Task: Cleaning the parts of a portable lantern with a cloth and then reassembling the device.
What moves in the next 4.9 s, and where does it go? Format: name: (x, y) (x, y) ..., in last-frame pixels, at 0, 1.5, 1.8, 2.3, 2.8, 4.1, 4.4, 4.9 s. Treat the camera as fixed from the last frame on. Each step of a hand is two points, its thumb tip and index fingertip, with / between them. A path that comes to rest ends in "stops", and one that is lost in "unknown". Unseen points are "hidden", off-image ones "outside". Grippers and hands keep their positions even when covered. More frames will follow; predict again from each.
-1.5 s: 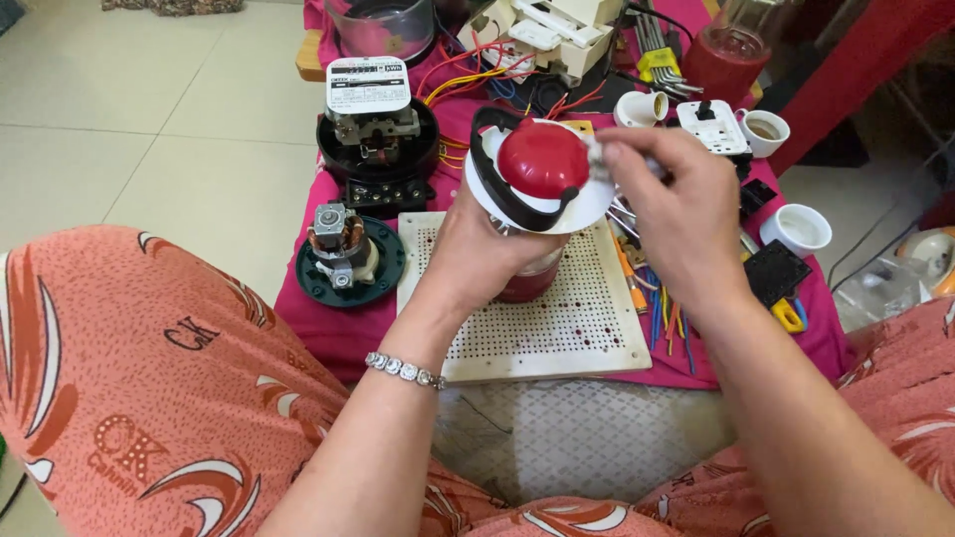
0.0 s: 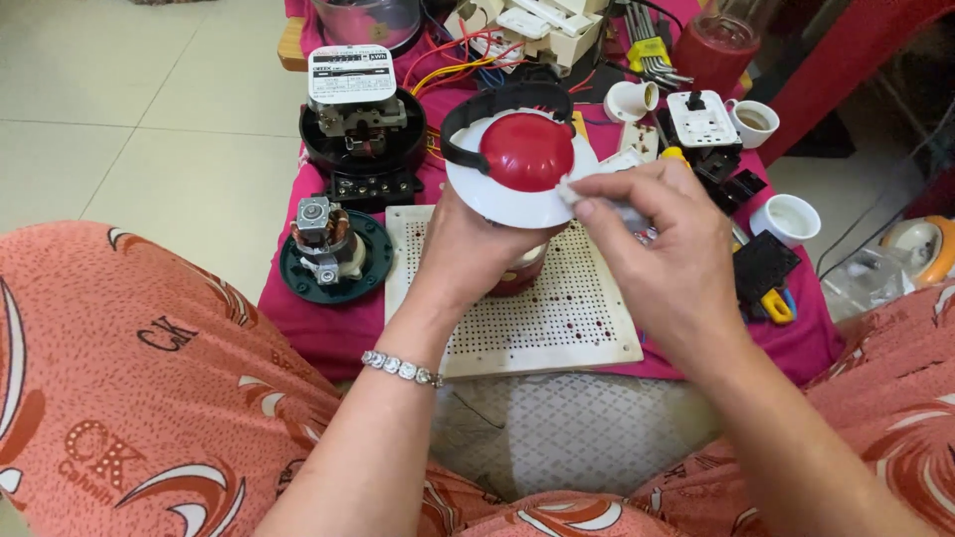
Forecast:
red and white portable lantern: (521, 191) (548, 198) (549, 199) (555, 200) (563, 201) (567, 226) (566, 219) (553, 200)
small grey-white cloth: (585, 200) (635, 190) (609, 127) (629, 157) (623, 141) (664, 205) (658, 203) (644, 216)
left hand: (566, 228)/(535, 162) (577, 240)/(517, 162) (578, 241)/(518, 164) (571, 242)/(534, 164) (571, 243)/(534, 163) (580, 281)/(554, 195) (584, 274)/(552, 183) (583, 242)/(500, 178)
right hand: (586, 211)/(580, 193) (641, 203)/(640, 192) (619, 129)/(615, 123) (653, 179)/(641, 153) (642, 137)/(607, 135) (661, 179)/(637, 196) (634, 158)/(596, 170) (640, 170)/(623, 194)

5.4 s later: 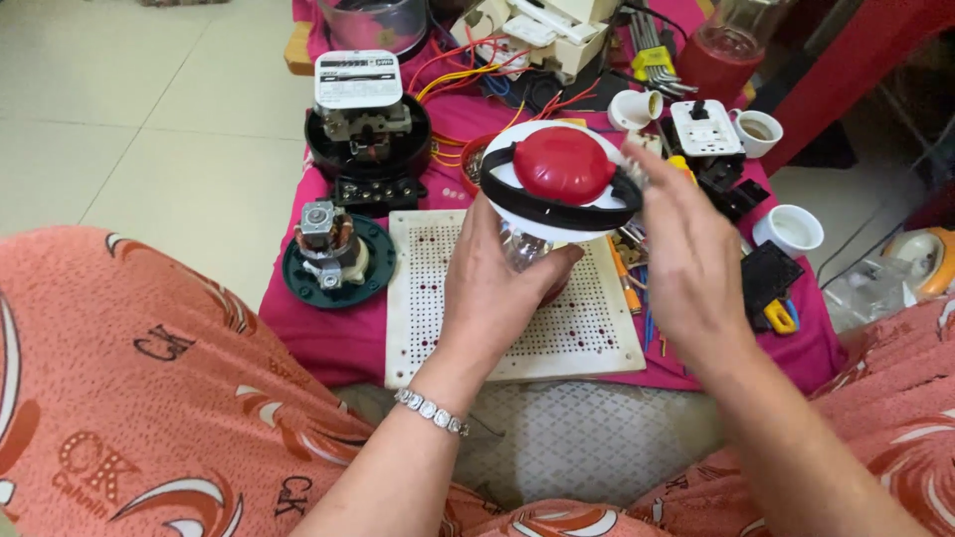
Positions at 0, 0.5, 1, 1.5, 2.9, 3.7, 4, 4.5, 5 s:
small grey-white cloth: (633, 173) (599, 123) (618, 157) (610, 147) (629, 135) (613, 128) (638, 203) (562, 116) (618, 166)
left hand: (583, 253)/(508, 176) (576, 255)/(512, 182) (576, 256)/(514, 184) (581, 265)/(532, 193) (593, 261)/(522, 188) (585, 265)/(522, 182) (582, 263)/(524, 186) (585, 264)/(523, 182) (588, 257)/(497, 198)
right hand: (654, 197)/(624, 149) (620, 141)/(606, 103) (640, 168)/(615, 146) (636, 151)/(615, 143) (638, 151)/(646, 135) (627, 143)/(618, 137) (653, 227)/(638, 193) (591, 120)/(598, 145) (635, 189)/(617, 164)

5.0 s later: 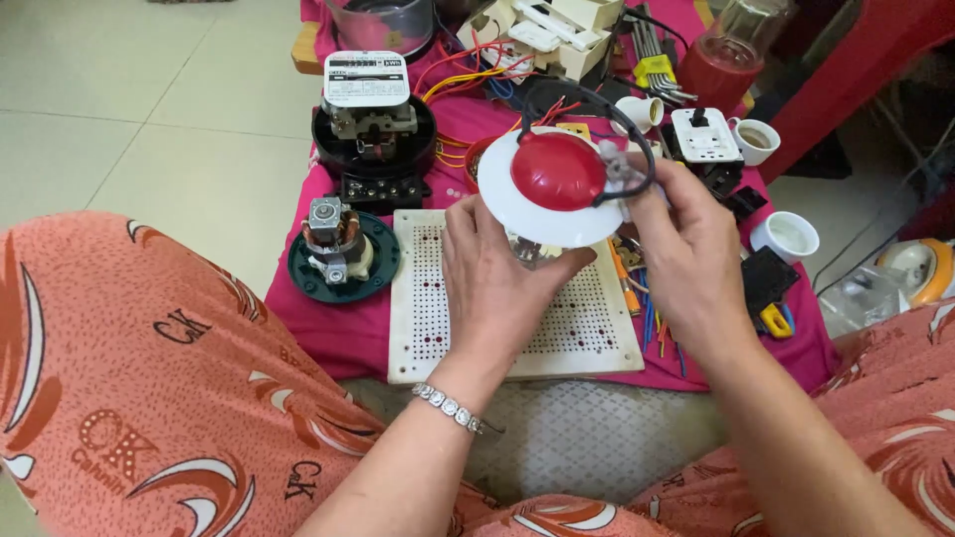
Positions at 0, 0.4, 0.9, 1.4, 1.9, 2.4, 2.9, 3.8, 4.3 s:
red and white portable lantern: (549, 206) (545, 203) (538, 201) (529, 196) (550, 203) (541, 226) (529, 236) (519, 209) (493, 198)
small grey-white cloth: (619, 166) (607, 138) (622, 191) (623, 226) (671, 196) (654, 226) (631, 225) (586, 222) (561, 229)
left hand: (587, 255)/(499, 195) (574, 247)/(486, 175) (572, 245)/(490, 185) (570, 241)/(486, 181) (576, 264)/(514, 166) (550, 187)/(495, 193) (529, 179)/(520, 199) (508, 150)/(485, 170) (490, 146)/(447, 162)
right hand: (635, 189)/(618, 164) (612, 137)/(611, 143) (627, 183)/(631, 179) (608, 229)/(619, 213) (698, 188)/(685, 177) (665, 215)/(662, 205) (578, 250)/(558, 231) (601, 234)/(589, 208) (582, 243)/(563, 219)

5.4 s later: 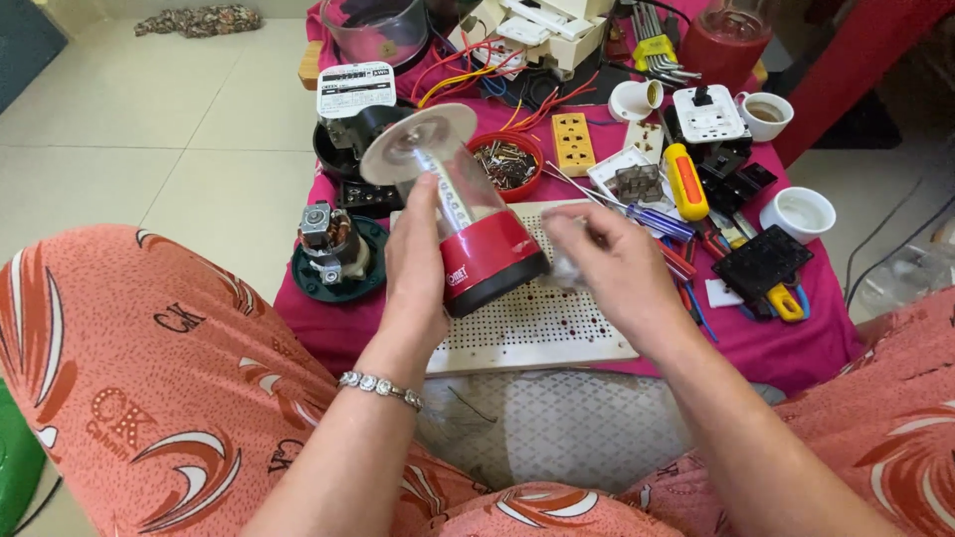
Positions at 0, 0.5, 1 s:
red and white portable lantern: (458, 210) (469, 233) (467, 232)
left hand: (437, 163)/(444, 194) (462, 185)/(460, 229) (444, 194)/(463, 230)
right hand: (553, 228)/(545, 220) (530, 269)/(518, 244) (527, 274)/(528, 244)

